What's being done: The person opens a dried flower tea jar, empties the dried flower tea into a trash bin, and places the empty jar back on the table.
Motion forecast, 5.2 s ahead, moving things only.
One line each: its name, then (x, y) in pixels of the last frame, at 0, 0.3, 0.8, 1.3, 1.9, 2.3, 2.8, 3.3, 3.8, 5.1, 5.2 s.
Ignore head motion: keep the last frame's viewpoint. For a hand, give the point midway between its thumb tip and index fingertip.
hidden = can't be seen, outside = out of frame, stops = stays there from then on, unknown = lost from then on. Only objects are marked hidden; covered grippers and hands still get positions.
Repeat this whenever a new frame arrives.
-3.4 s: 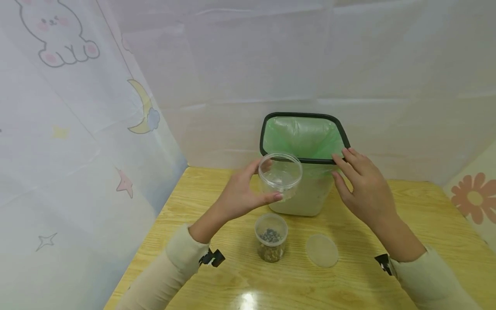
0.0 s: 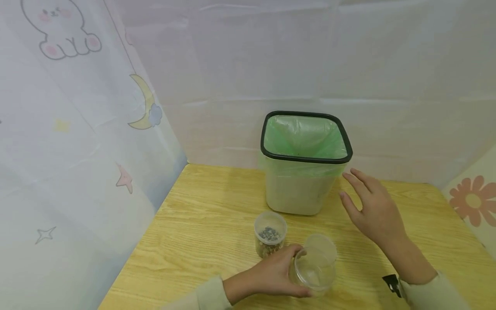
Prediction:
empty clear plastic jar: (312, 270) (308, 276) (303, 280) (300, 284) stops
left hand: (314, 272) (310, 276) (304, 280) (302, 284) (290, 278) (270, 270) (262, 245) (271, 240) (279, 237) stops
right hand: (349, 184) (349, 178) (335, 181) (318, 189) (306, 198) (298, 205) (287, 213) (275, 221) (267, 229) (261, 232) (261, 232)

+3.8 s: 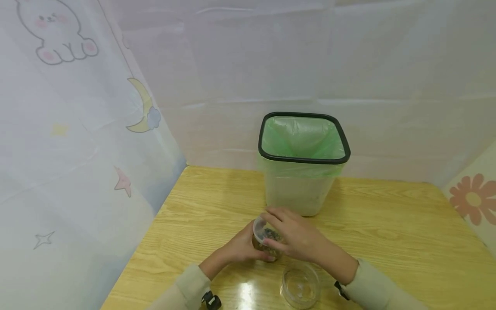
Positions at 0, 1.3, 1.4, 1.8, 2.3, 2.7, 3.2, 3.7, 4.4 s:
right hand: (266, 230) (259, 233) (260, 234) (261, 235) (261, 240) (264, 245) (263, 231) (265, 232) (264, 237)

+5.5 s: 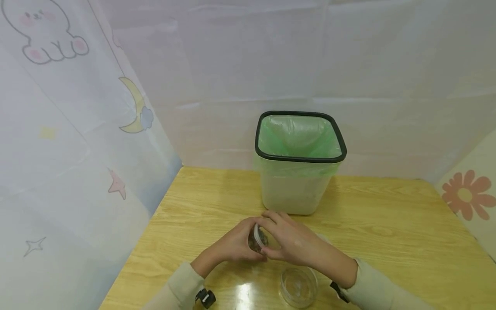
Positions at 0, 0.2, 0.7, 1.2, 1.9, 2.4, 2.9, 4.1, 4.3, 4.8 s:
right hand: (263, 236) (264, 238) (265, 249) (262, 246) (263, 235) (262, 237) (264, 246) (257, 236) stops

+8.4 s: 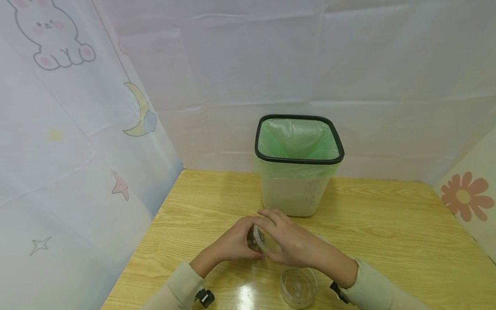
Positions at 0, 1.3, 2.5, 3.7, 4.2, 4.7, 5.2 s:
round translucent screw lid: (267, 237) (268, 234) (269, 230) (268, 237) (270, 235) (276, 230) (294, 229)
right hand: (263, 238) (263, 236) (264, 225) (264, 238) (268, 236) (275, 231) (288, 227)

